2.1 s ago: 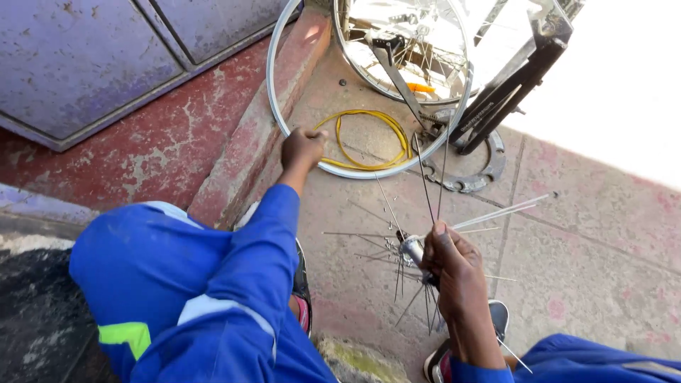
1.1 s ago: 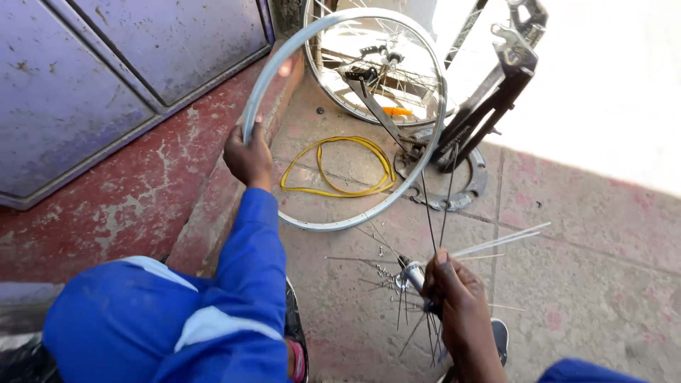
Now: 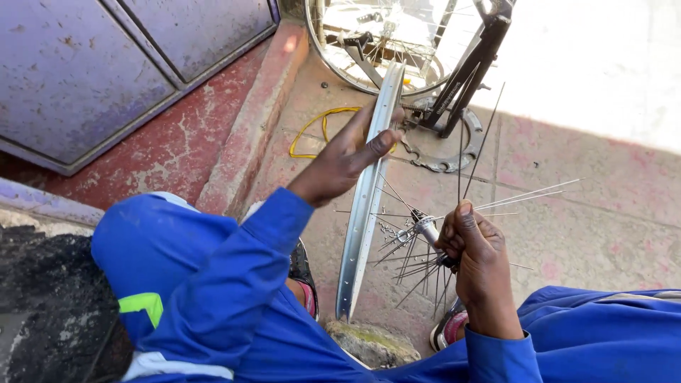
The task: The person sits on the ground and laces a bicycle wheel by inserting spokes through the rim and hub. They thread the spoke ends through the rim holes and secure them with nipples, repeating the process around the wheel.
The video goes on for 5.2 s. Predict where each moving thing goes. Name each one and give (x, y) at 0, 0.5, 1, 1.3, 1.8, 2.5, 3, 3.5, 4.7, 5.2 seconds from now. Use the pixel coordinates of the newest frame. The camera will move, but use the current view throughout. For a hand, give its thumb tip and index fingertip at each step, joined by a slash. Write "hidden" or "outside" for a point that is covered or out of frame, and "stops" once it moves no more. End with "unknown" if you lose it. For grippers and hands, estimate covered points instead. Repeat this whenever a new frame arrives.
silver bicycle rim: (368, 189) (375, 191) (388, 173) (395, 151) (376, 166) (381, 140) (366, 160) (367, 158) (367, 141) (368, 141)
wheel hub with spokes: (431, 232) (426, 229) (425, 235) (426, 243) (421, 236) (423, 237) (418, 238) (415, 238) (411, 238) (409, 239)
left hand: (394, 132)/(388, 94) (395, 126)/(406, 143) (401, 150)/(404, 141) (425, 207)/(420, 206) (396, 145)/(389, 142) (423, 182)/(408, 172) (385, 121)/(376, 115) (357, 104)/(382, 142) (382, 139)/(382, 131) (364, 126)/(381, 140)
right hand: (469, 201)/(451, 237) (466, 198)/(447, 232) (465, 199)/(445, 234) (454, 197)/(437, 233) (455, 200)/(436, 234) (457, 199)/(439, 233) (448, 199)/(432, 235) (447, 200)/(430, 235) (438, 202)/(423, 235) (435, 202)/(421, 236)

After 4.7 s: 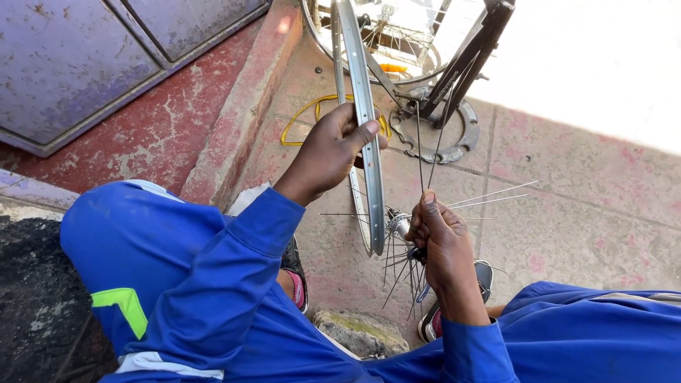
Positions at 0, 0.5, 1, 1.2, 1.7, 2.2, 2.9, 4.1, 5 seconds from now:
silver bicycle rim: (360, 126) (362, 125) (368, 128) (368, 128) (355, 163) (345, 166) (356, 171) (372, 178) (354, 189)
wheel hub with spokes: (403, 228) (401, 229) (402, 230) (402, 229) (403, 223) (389, 217) (380, 213) (379, 211) (335, 206)
left hand: (375, 124)/(375, 116) (356, 110)/(375, 125) (371, 118)/(381, 136) (371, 117)/(380, 136) (358, 109)/(365, 138) (349, 117)/(357, 141) (357, 124)/(371, 144) (377, 160)/(394, 168) (374, 151)/(376, 145)
right hand: (432, 191)/(416, 225) (429, 191)/(413, 226) (429, 191)/(414, 226) (429, 191)/(414, 226) (414, 189)/(402, 218) (399, 188)/(391, 214) (396, 183)/(383, 210) (405, 173)/(397, 203) (363, 189)/(358, 207)

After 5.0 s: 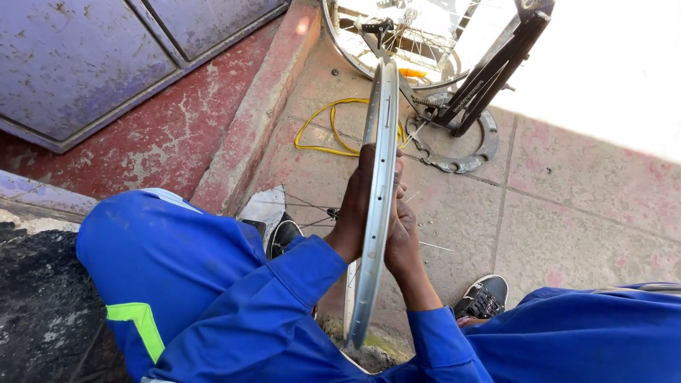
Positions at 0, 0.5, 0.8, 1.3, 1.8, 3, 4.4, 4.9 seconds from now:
silver bicycle rim: (373, 202) (352, 189) (352, 166) (353, 158) (356, 164) (362, 170) (360, 157) (362, 155)
wheel hub with spokes: (351, 217) (358, 224) (363, 202) (371, 191) (371, 195) (373, 205) (377, 181) (380, 180)
left hand: (396, 165)/(397, 157) (369, 151)/(371, 149) (366, 137)/(370, 132) (372, 139)/(371, 133) (373, 149)/(377, 140) (381, 139)/(378, 138) (380, 132)/(375, 135) (383, 132)/(378, 135)
right hand: (379, 199)/(373, 217) (466, 212)/(464, 219) (421, 263)/(421, 266) (415, 255)/(419, 259) (425, 256)/(420, 263) (455, 209)/(451, 207) (420, 220)/(420, 224) (414, 231)/(418, 234)

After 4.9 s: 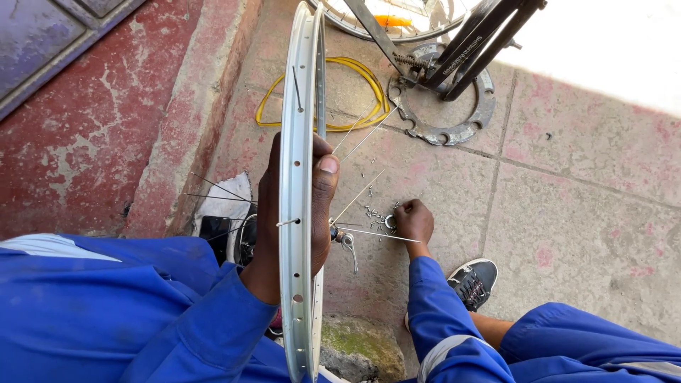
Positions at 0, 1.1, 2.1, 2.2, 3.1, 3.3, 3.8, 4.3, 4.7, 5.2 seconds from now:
silver bicycle rim: (302, 194) (299, 198) (322, 222) (325, 225) (314, 267) (322, 272) (316, 282) (315, 287) (317, 289) (320, 282)
wheel hub with spokes: (332, 233) (330, 234) (277, 237) (275, 241) (262, 283) (264, 284) (256, 290) (253, 293) (252, 297) (257, 291)
small metal spoke nipple: hidden hidden hidden hidden hidden hidden (315, 349) (317, 374) (321, 362) (320, 364)
left hand: (330, 159)/(328, 154) (327, 167)/(328, 159) (358, 178)/(353, 173) (365, 181)/(352, 175) (351, 224)/(338, 205) (358, 227)/(345, 214) (335, 231)/(345, 222) (317, 232)/(343, 221) (301, 235)/(344, 226) (366, 246)/(341, 219)
right hand: (401, 210)/(405, 212) (398, 207)/(407, 210) (470, 160)/(467, 162) (480, 136)/(470, 136) (406, 178)/(345, 189) (383, 256)/(327, 221) (331, 381)/(333, 351) outside/(307, 381) outside/(320, 368) outside/(335, 378)

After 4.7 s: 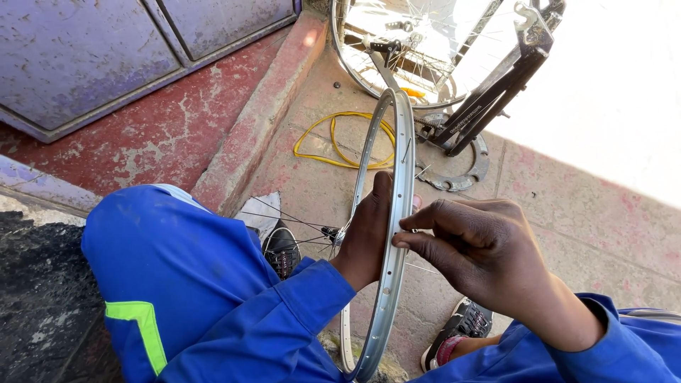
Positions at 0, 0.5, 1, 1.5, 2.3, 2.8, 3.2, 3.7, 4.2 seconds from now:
small metal spoke nipple: (412, 231) (412, 230) (415, 232) (415, 232) (415, 233) (415, 239) (420, 249) (422, 255) (426, 256)
small metal spoke nipple: hidden hidden hidden hidden hidden hidden hidden (440, 142) (431, 152)
left hand: (387, 187)/(399, 201) (419, 206)/(400, 194) (382, 184)/(408, 213) (404, 194)/(402, 201) (419, 193)/(404, 197) (419, 196)/(405, 198) (428, 206)/(409, 205) (428, 210)/(413, 205) (430, 213)/(415, 205)
right hand: (401, 245)/(409, 239) (395, 245)/(417, 242) (403, 255)/(407, 233) (399, 248)/(435, 251) (465, 166)/(448, 158) (471, 160)/(448, 150) (463, 157)/(445, 156) (457, 150)/(447, 141) (437, 142)/(434, 152)

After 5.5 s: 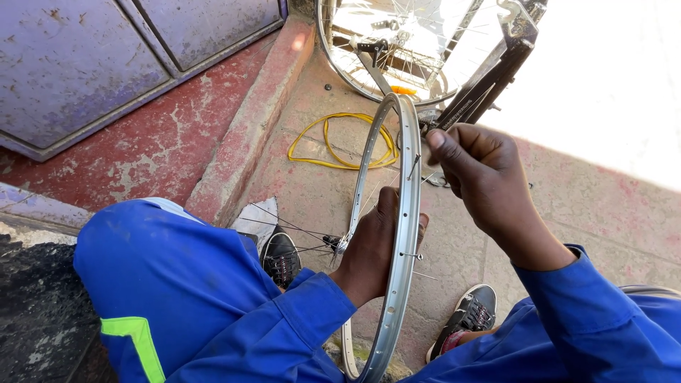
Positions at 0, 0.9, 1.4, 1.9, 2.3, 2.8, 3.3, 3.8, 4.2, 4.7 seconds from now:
silver bicycle rim: (385, 243) (384, 243) (383, 243) (385, 244) (382, 242) (377, 237) (380, 234) (380, 232) (377, 227) (382, 231)
wheel hub with spokes: (340, 245) (338, 248) (338, 246) (339, 244) (336, 244) (332, 242) (334, 241) (333, 241) (333, 240) (390, 260)
small metal spoke nipple: (419, 256) (416, 257) (412, 253) (419, 263) (410, 250) (399, 235) (401, 232) (398, 230) (395, 222) (380, 221)
small metal spoke nipple: (418, 156) (413, 160) (413, 156) (417, 165) (407, 154) (394, 145) (394, 144) (395, 142) (389, 133) (390, 141)
left hand: (421, 216)/(407, 210) (419, 215)/(404, 209) (418, 212)/(402, 207) (423, 219)/(405, 211) (417, 210)/(399, 209) (409, 214)/(390, 198) (411, 212)/(390, 188) (402, 219)/(380, 168) (387, 187)/(385, 183) (413, 195)/(397, 187)
right hand: (437, 131)/(436, 163) (444, 141)/(419, 158) (449, 139)/(419, 149) (444, 143)/(421, 160) (420, 171)/(411, 185) (386, 257)/(411, 244) (386, 251)/(407, 244) (391, 249)/(394, 236) (393, 234)/(427, 247) (408, 266)/(407, 265)

